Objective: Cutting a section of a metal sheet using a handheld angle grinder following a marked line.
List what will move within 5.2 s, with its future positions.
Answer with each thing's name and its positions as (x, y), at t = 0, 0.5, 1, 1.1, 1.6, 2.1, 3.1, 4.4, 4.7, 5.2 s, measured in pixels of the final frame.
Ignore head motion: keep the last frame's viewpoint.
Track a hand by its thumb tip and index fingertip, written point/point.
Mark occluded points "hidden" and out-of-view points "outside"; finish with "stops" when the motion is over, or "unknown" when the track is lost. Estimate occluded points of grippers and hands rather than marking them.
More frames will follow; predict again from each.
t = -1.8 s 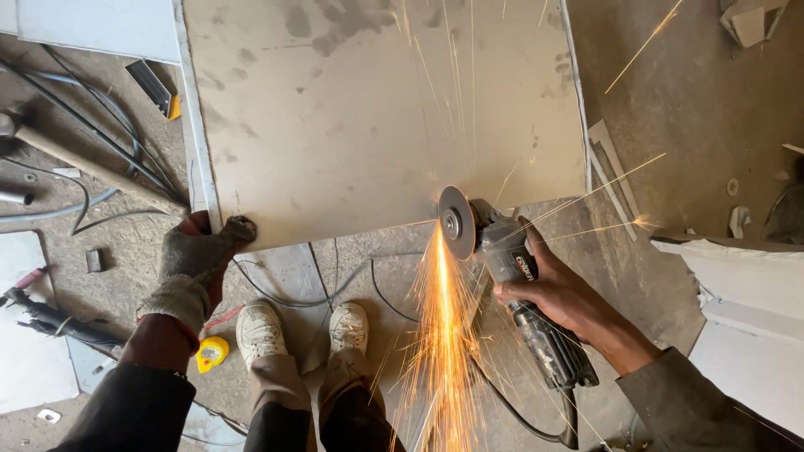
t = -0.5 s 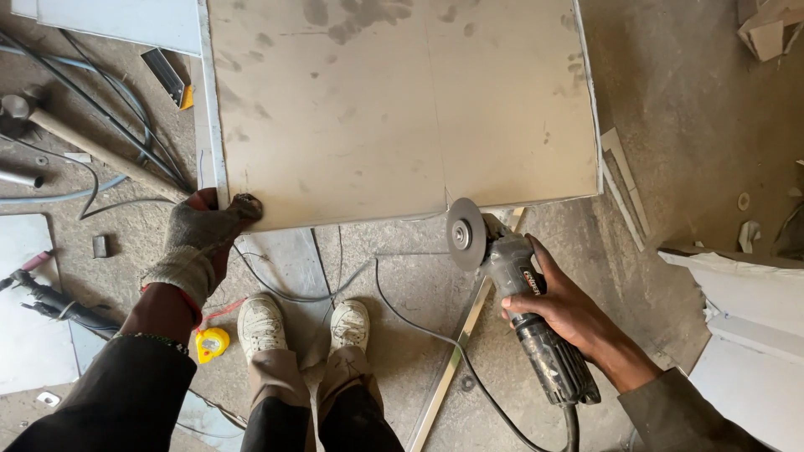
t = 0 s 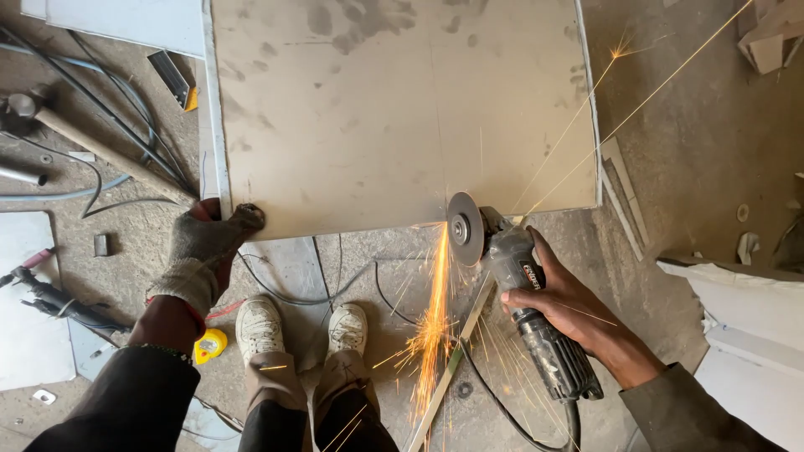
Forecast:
black corded angle grinder: (524, 286) (522, 270) (520, 276) (520, 278) (518, 264) (523, 282) (521, 270) (522, 256) stops
smudged gray metal sheet: (400, 82) (400, 96) (398, 100) (400, 100) (397, 98) stops
left hand: (257, 204)/(238, 198) (261, 209)/(248, 206) (264, 223)/(250, 211) (264, 223)/(251, 212) (263, 226)/(253, 215) (264, 230)/(253, 220) (266, 229)/(256, 221) (268, 240)/(256, 233) stops
right hand: (503, 298)/(531, 228) (498, 279)/(524, 209) (498, 283)/(517, 215) (496, 287)/(516, 217) (496, 273)/(517, 206) (502, 290)/(530, 218) (499, 277)/(520, 205) (500, 268)/(513, 199) (499, 272)/(517, 203) (499, 268)/(521, 194)

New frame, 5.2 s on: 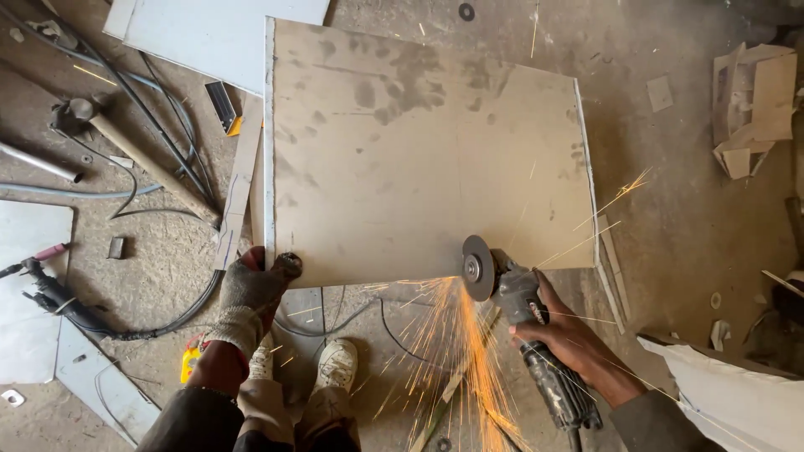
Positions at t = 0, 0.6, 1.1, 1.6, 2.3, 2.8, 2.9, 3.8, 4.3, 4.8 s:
black corded angle grinder: (529, 321) (529, 312) (534, 299) (532, 292) (532, 311) (530, 305) (531, 304) (531, 300) (551, 304) (564, 305)
left hand: (298, 265)/(287, 259) (296, 265)/(290, 261) (289, 248)/(286, 229) (274, 209)/(287, 241) (270, 230)/(284, 261) (268, 230)/(283, 265) (269, 229)/(282, 266) (270, 231)/(284, 265) (278, 236)/(282, 237) (281, 124)/(286, 140)
right hand: (512, 326)/(533, 262) (511, 316)/(531, 256) (516, 303)/(538, 245) (517, 298)/(535, 243) (515, 309)/(534, 258) (510, 307)/(530, 252) (512, 303)/(529, 248) (510, 297)/(536, 243) (540, 310)/(562, 251) (552, 308)/(568, 252)

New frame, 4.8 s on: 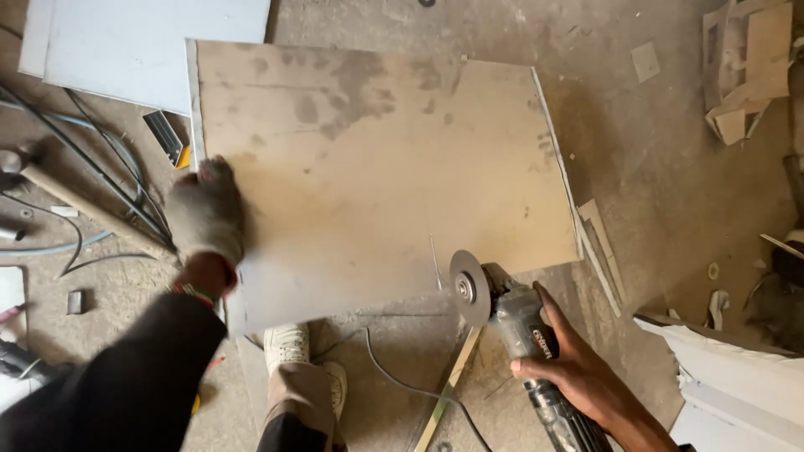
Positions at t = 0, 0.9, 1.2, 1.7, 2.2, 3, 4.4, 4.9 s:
black corded angle grinder: (529, 349) (510, 382) (509, 376) (504, 382) (499, 372) (497, 364) (503, 358) (497, 360)
smudged gray metal sheet: (386, 180) (382, 219) (380, 223) (375, 225) (375, 227) (373, 229) (365, 225) (366, 231)
left hand: (209, 168)/(219, 182) (186, 258)/(207, 271) (191, 257)/(210, 277) (190, 258)/(204, 274) (185, 257)/(204, 275) (189, 258)/(211, 276) (172, 272)/(198, 276) (176, 266)/(204, 279)
right hand: (513, 360)/(535, 282) (490, 396)/(515, 310) (486, 391)/(514, 308) (484, 397)/(509, 312) (478, 388)/(505, 309) (478, 377)/(501, 293) (487, 373)/(508, 291) (476, 376)/(491, 293)

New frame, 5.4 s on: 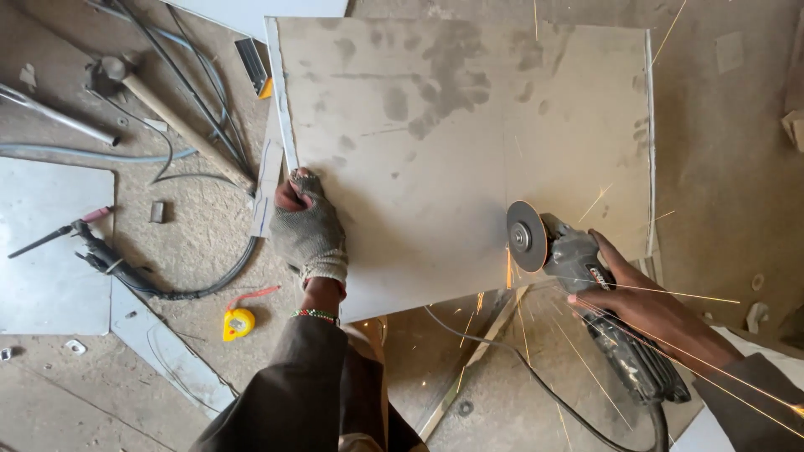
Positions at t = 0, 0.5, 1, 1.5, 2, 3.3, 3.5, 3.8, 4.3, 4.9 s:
black corded angle grinder: (589, 289) (593, 286) (625, 294) (633, 296) (628, 319) (598, 306) (591, 305) (593, 298) (598, 289) (599, 290)
smudged gray metal sheet: (475, 156) (479, 159) (477, 139) (459, 150) (469, 171) (474, 176) stops
left hand: (296, 174)/(315, 200) (298, 177)/(313, 196) (317, 144)/(319, 149) (273, 102)/(268, 101) (298, 136)/(272, 145) (300, 136)/(270, 141) (300, 139)/(268, 141) (301, 140)/(277, 145) (300, 138)/(284, 150) (315, 140)/(302, 149)
right hand: (572, 299)/(579, 236) (573, 293)/(589, 228) (612, 301)/(627, 232) (623, 301)/(610, 242) (618, 327)/(620, 258) (579, 319)/(601, 249) (573, 317)/(600, 254) (578, 312)/(590, 244) (583, 304)/(589, 235) (573, 304)/(600, 232)

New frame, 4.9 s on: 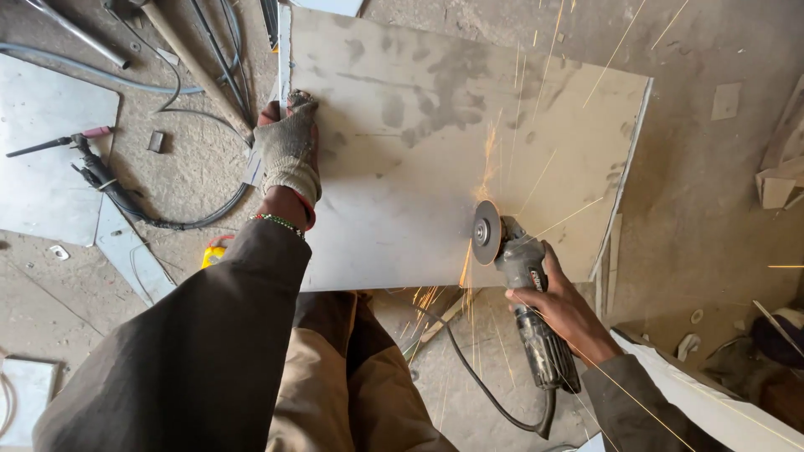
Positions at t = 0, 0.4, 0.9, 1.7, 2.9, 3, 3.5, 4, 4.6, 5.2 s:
black corded angle grinder: (528, 282) (532, 270) (524, 277) (525, 270) (524, 257) (524, 257) (528, 248) (526, 248) (529, 238) (529, 228)
right hand: (502, 288)/(543, 236) (506, 277)/(543, 227) (509, 286)/(547, 236) (504, 276)/(542, 225) (503, 266)/(544, 211) (504, 268)/(544, 214) (501, 260)/(541, 203) (503, 261)/(545, 207) (505, 247)/(547, 193) (504, 240)/(548, 186)

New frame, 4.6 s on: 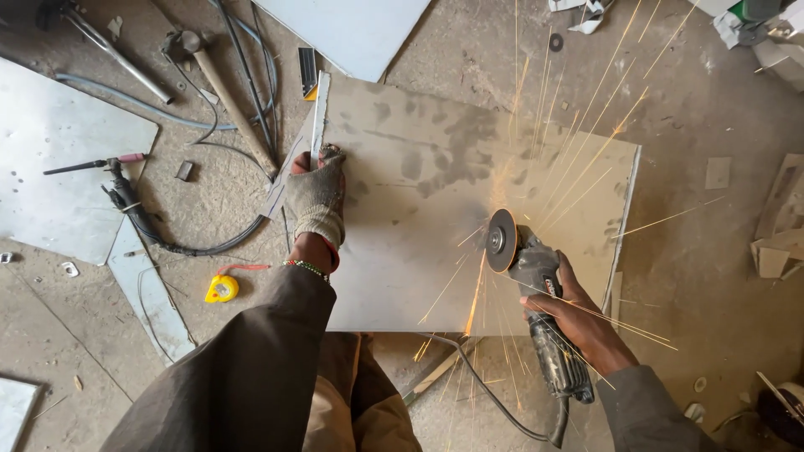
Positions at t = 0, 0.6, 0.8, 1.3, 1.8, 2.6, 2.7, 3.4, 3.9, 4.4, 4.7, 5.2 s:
black corded angle grinder: (541, 290) (543, 281) (547, 277) (546, 278) (544, 278) (549, 266) (548, 271) (543, 262) (544, 257) (542, 252) (543, 251) (544, 241)
right hand: (519, 298)/(558, 249) (519, 291)/(560, 242) (526, 287)/(565, 237) (526, 287)/(559, 237) (523, 288)/(561, 239) (517, 277)/(558, 222) (519, 283)/(559, 227) (520, 274)/(559, 226) (521, 266)/(557, 220) (522, 262)/(561, 215) (523, 260)/(563, 215) (524, 250)/(564, 204)

